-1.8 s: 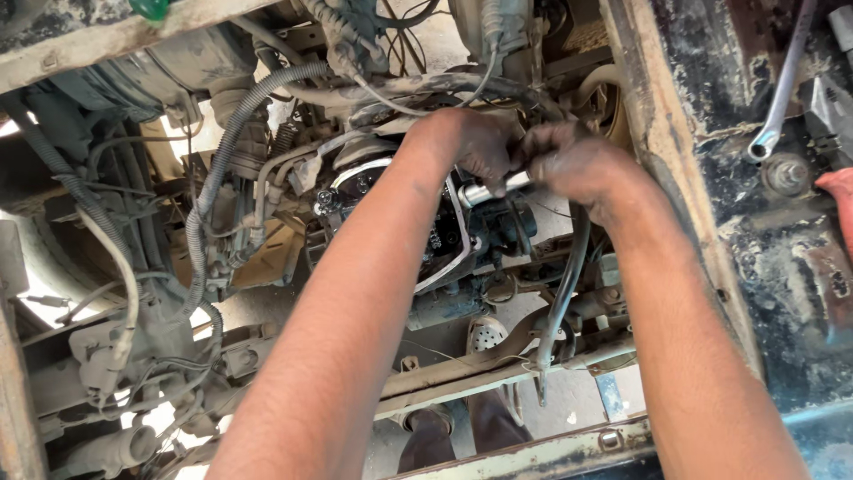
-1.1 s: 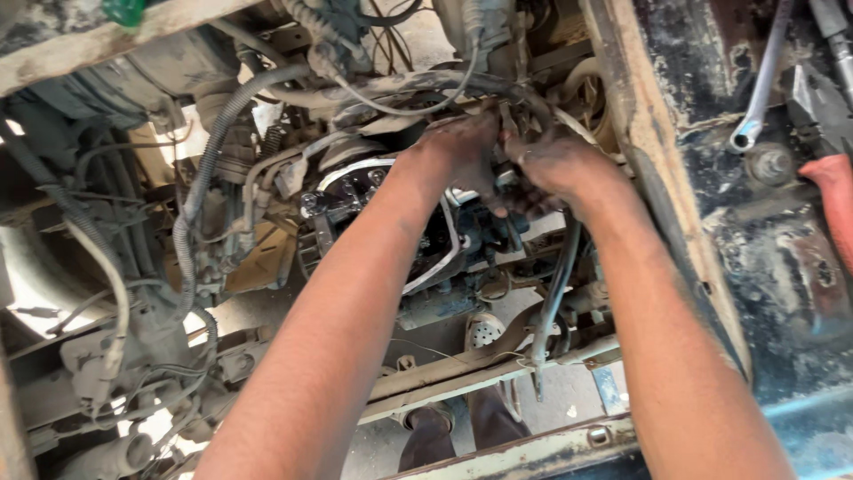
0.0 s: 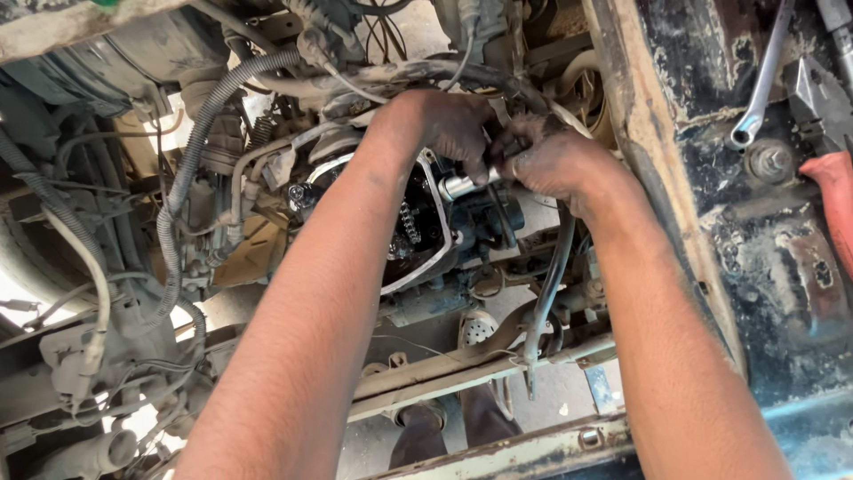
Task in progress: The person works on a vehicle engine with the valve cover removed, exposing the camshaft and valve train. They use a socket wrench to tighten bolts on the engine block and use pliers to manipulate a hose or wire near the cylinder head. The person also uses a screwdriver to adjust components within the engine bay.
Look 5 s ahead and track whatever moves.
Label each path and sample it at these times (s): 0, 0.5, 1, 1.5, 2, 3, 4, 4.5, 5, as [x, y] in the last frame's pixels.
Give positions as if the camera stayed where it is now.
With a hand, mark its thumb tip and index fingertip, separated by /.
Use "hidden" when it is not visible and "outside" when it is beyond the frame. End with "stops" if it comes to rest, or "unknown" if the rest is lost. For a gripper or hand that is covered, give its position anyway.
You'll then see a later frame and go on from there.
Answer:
silver tubular socket wrench: [473, 181] [477, 177] [476, 174] [483, 173] [486, 172] [297, 171] [290, 175] [302, 176] [297, 179]
left hand: [484, 190]/[492, 130] [484, 191]/[483, 155] [497, 190]/[500, 156] [488, 186]/[494, 150] [529, 168]/[514, 110] [307, 177]/[275, 150] [299, 186]/[268, 162] [313, 186]/[282, 160] [309, 187]/[277, 165]
right hand: [503, 164]/[503, 164] [514, 155]/[516, 144] [507, 153]/[516, 160] [523, 147]/[523, 146] [574, 90]/[554, 94] [497, 209]/[473, 195] [466, 192]/[480, 178] [463, 193]/[474, 185] [470, 196]/[472, 188]

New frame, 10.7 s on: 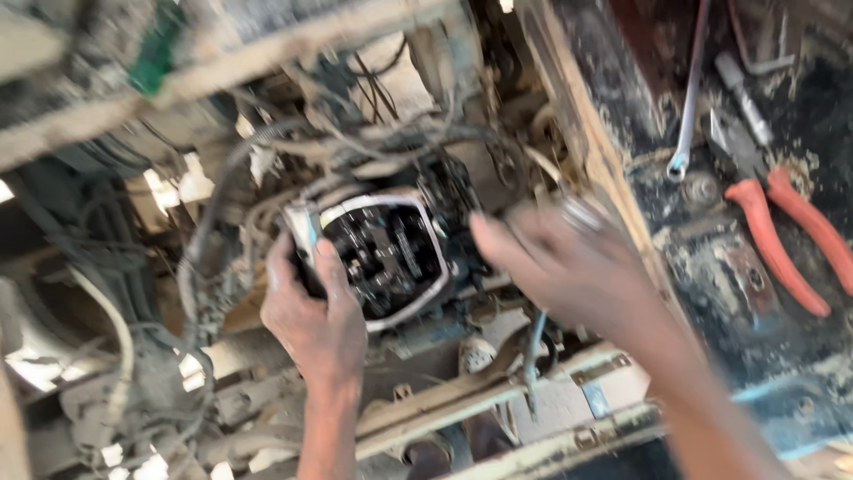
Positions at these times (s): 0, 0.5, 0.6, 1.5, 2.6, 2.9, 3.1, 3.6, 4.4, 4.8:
silver tubular socket wrench: [307, 240] outside outside hidden hidden hidden hidden hidden hidden hidden
red-handled pliers: [762, 189] [762, 189] [762, 189] [771, 183] [513, 235] [506, 205] [513, 196] [506, 209] [495, 209] [495, 206]
left hand: [323, 245]/[293, 229] [36, 378]/outside outside [64, 410]/[1, 375] [464, 269]/[470, 225] [385, 221]/[394, 200] [397, 191]/[403, 191] [410, 180]/[413, 185] stops
right hand: [512, 227]/[506, 205] [586, 264]/[613, 289] [585, 270]/[619, 302] [762, 250]/[807, 257] [517, 208]/[506, 225] [555, 162]/[525, 175] [549, 162]/[540, 163] [545, 175]/[527, 172] [509, 192]/[496, 172] [507, 190]/[500, 164]

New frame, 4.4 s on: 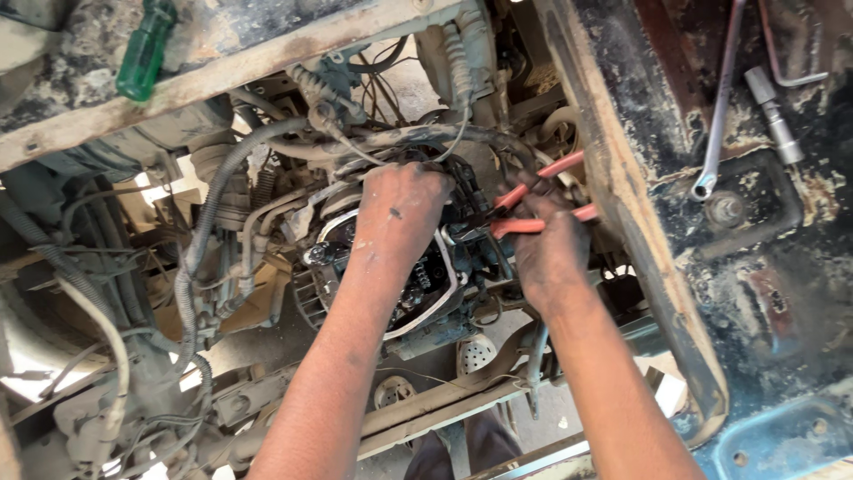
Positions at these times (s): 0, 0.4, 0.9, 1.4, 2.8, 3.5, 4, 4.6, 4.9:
red-handled pliers: [512, 213] [512, 209] [512, 201] [510, 203] [499, 197] [510, 206] [510, 197] stops
right hand: [531, 200]/[516, 178] [528, 198]/[520, 169] [529, 187]/[514, 165] [530, 181]/[517, 159] [514, 169]/[508, 150] [569, 143]/[534, 169] [581, 141]/[531, 148] [588, 145]/[543, 125] [587, 149]/[530, 136]

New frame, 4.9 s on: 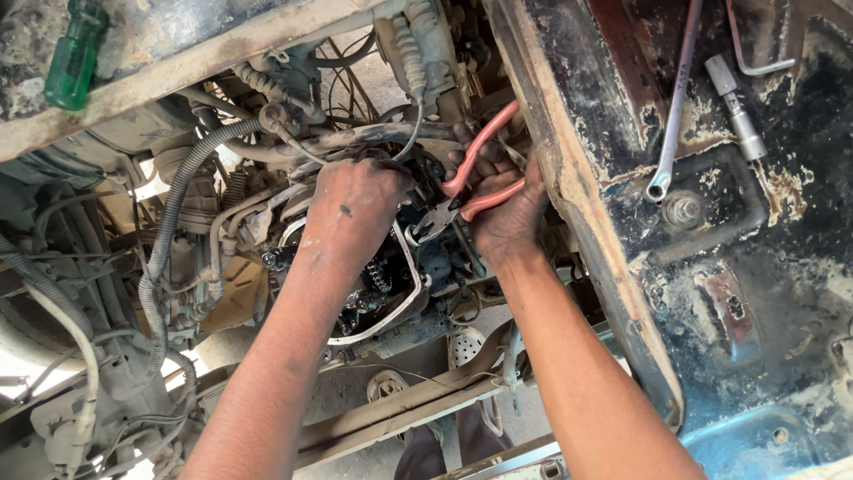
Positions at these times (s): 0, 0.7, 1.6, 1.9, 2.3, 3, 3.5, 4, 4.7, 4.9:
left hand: [391, 191]/[398, 189] [385, 192]/[394, 190] [380, 192]/[387, 193] [377, 195]/[384, 197] [379, 195]/[385, 197] [377, 194]/[391, 189] [379, 196]/[390, 192] [377, 196]/[392, 188] [464, 216]/[440, 190] [459, 219]/[446, 195]
right hand: [551, 142]/[494, 127] [540, 136]/[482, 164] [483, 168]/[471, 146] [479, 186]/[465, 151] [480, 186]/[456, 151] [483, 190]/[478, 162] [481, 172]/[481, 160] [483, 187]/[485, 166] [486, 188]/[471, 162] [486, 175]/[471, 148]

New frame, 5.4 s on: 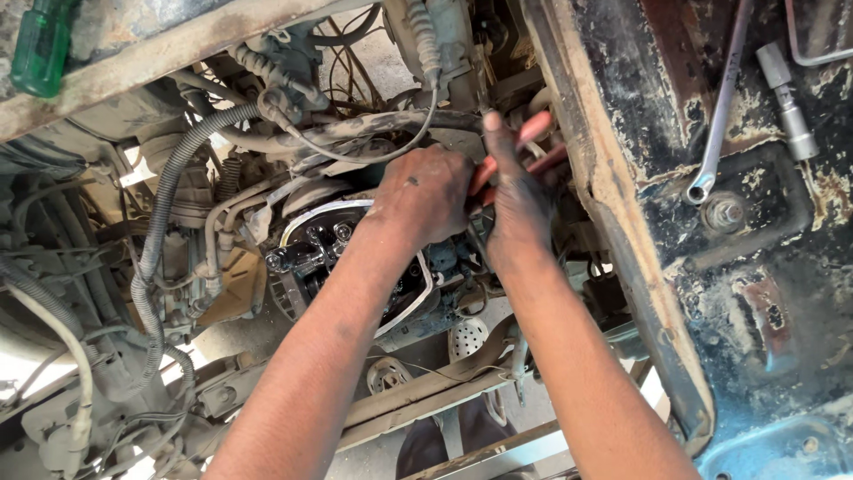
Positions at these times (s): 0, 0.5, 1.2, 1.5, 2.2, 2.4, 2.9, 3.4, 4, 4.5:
left hand: [465, 204]/[457, 188] [470, 205]/[464, 188] [491, 205]/[465, 194] [484, 204]/[459, 192] [466, 204]/[462, 190] [486, 204]/[467, 185] [505, 215]/[468, 211] [487, 201]/[476, 176] [484, 212]/[488, 200] [484, 213]/[488, 183]
right hand: [499, 141]/[532, 144] [495, 147]/[495, 152] [564, 153]/[545, 159] [561, 166]/[549, 183] [550, 153]/[543, 172] [560, 149]/[541, 171] [567, 158]/[536, 155] [557, 147]/[531, 144] [524, 123]/[515, 144] [516, 124]/[508, 134]

